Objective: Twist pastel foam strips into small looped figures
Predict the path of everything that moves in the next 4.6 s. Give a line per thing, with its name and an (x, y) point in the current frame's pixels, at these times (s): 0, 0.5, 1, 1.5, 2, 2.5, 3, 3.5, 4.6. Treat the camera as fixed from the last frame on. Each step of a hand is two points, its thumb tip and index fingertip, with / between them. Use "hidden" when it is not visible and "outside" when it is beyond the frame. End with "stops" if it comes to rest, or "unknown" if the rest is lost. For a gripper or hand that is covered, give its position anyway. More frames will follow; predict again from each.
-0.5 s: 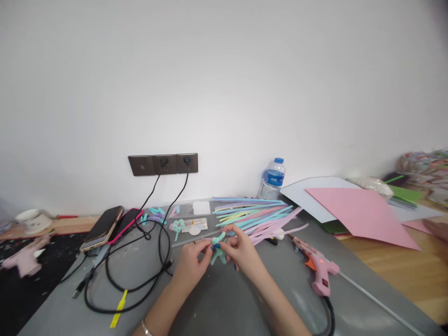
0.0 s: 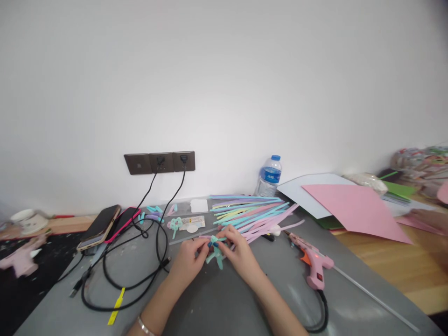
mint green twisted strip figure: (216, 249) (213, 246) (216, 247) (215, 247) (215, 252) (211, 245) (210, 243) (213, 238) (208, 240)
left hand: (209, 244)/(215, 246) (205, 238)/(208, 245) (208, 241)/(206, 253) (209, 242)/(207, 255) (211, 244)/(210, 244) (205, 239)/(205, 238) (206, 242)/(203, 240) (204, 239)/(202, 227) (211, 242)/(212, 240)
right hand: (217, 241)/(215, 242) (209, 243)/(210, 245) (213, 242)/(213, 247) (214, 243)/(213, 247) (209, 246)/(214, 253) (215, 240)/(211, 240) (208, 243)/(206, 242) (214, 240)/(215, 238) (220, 237)/(218, 228)

